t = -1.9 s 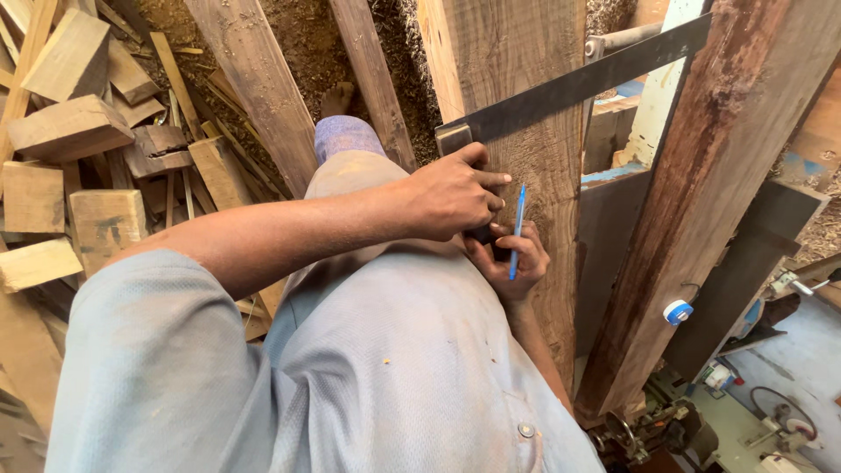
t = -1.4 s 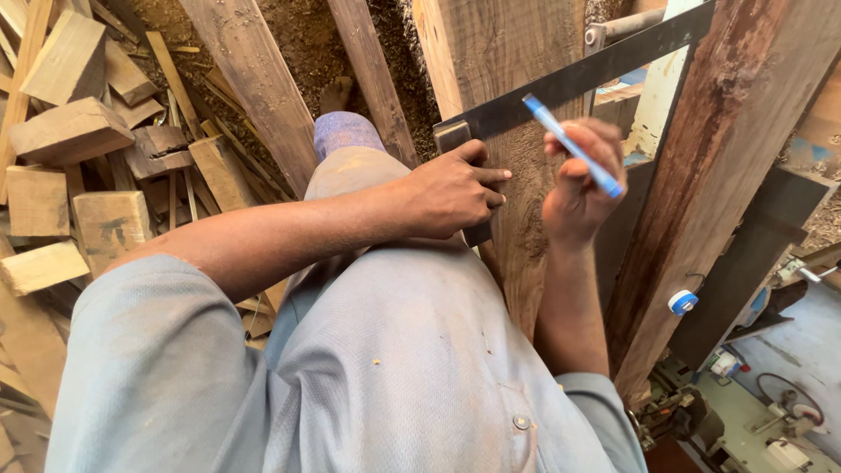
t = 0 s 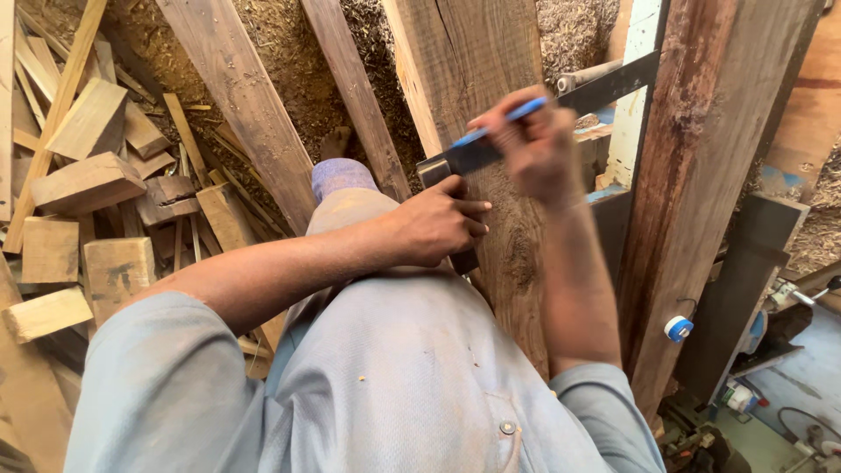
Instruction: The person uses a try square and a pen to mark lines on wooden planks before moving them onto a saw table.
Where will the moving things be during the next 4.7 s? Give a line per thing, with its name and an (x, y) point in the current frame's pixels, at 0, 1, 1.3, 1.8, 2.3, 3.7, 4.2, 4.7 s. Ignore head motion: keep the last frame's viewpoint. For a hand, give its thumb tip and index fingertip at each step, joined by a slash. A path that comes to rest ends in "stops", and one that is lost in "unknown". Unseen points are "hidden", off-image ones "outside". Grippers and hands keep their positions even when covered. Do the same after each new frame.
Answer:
dark metal try square: (491, 145) (571, 286) (617, 341) (579, 435) (557, 391) (565, 214) hidden hidden
blue pen: (502, 121) (574, 293) (565, 336) (538, 424) (548, 445) hidden (484, 453) (533, 469)
wide brown grained wooden plank: (473, 79) (473, 79) (473, 79) (473, 79) (473, 79) hidden (561, 231) (561, 231)
left hand: (449, 246)/(463, 244) (508, 313)/(543, 281) (559, 378)/(581, 350) (523, 428)/(534, 404) (503, 365)/(510, 371) (544, 203)/(547, 189) unknown
right hand: (491, 108)/(495, 111) (567, 290)/(551, 286) (561, 333)/(533, 329) (538, 417)/(529, 413) (560, 453)/(550, 439) unknown

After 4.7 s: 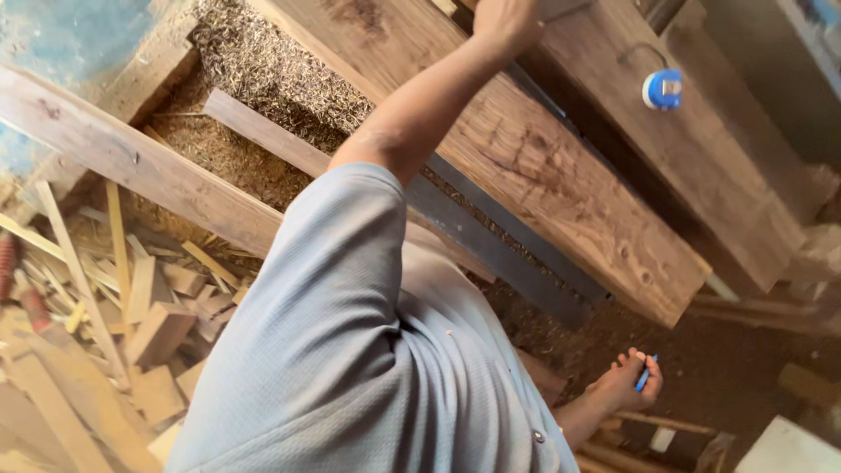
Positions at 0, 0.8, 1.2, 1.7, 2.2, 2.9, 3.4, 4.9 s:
dark metal try square: hidden outside outside outside outside (664, 122) hidden hidden
blue pen: (645, 374) (570, 176) (585, 148) (589, 131) (587, 133) (592, 137) hidden (510, 269)
wide brown grained wooden plank: (440, 92) (425, 74) (431, 72) (431, 70) (432, 76) (433, 76) (384, 75) (377, 151)
right hand: (639, 353)/(647, 355) (547, 167)/(564, 159) (557, 138)/(584, 134) (555, 130)/(574, 136) (555, 129)/(573, 134) (562, 125)/(569, 135) unknown

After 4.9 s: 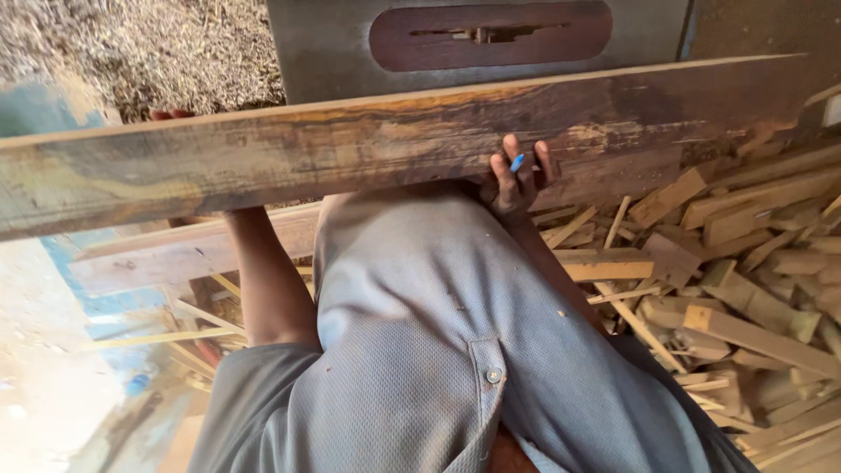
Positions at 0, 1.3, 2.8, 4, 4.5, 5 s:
blue pen: (518, 163) (596, 103) outside hidden hidden hidden
wide brown grained wooden plank: (315, 151) (323, 100) (243, 75) stops
left hand: (152, 177)/(161, 116) (192, 174)/(195, 139) (105, 218)/(98, 220) unknown
right hand: (486, 166)/(492, 158) (535, 126)/(571, 99) outside unknown

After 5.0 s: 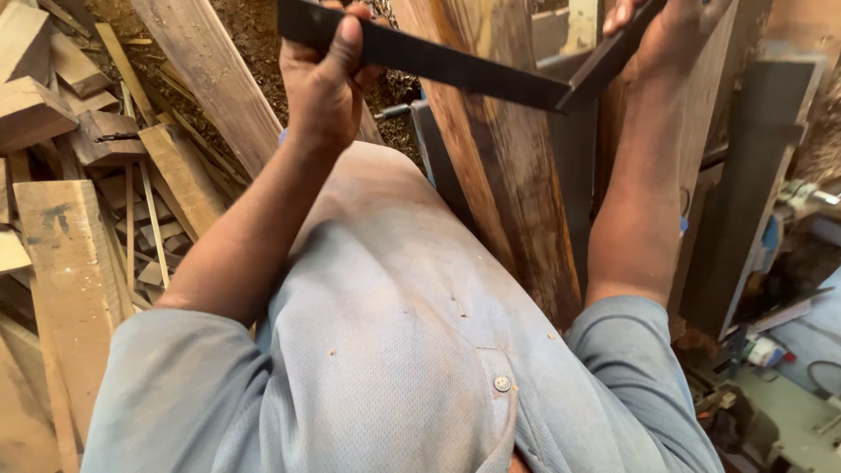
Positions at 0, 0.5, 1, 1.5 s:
dark metal try square: (486, 76) (526, 195) (504, 150) outside
blue pen: hidden (667, 156) (619, 160) (593, 15)
left hand: (344, 25)/(338, 14) (413, 142)/(414, 145) (465, 103)/(471, 107) (415, 136)/(401, 124)

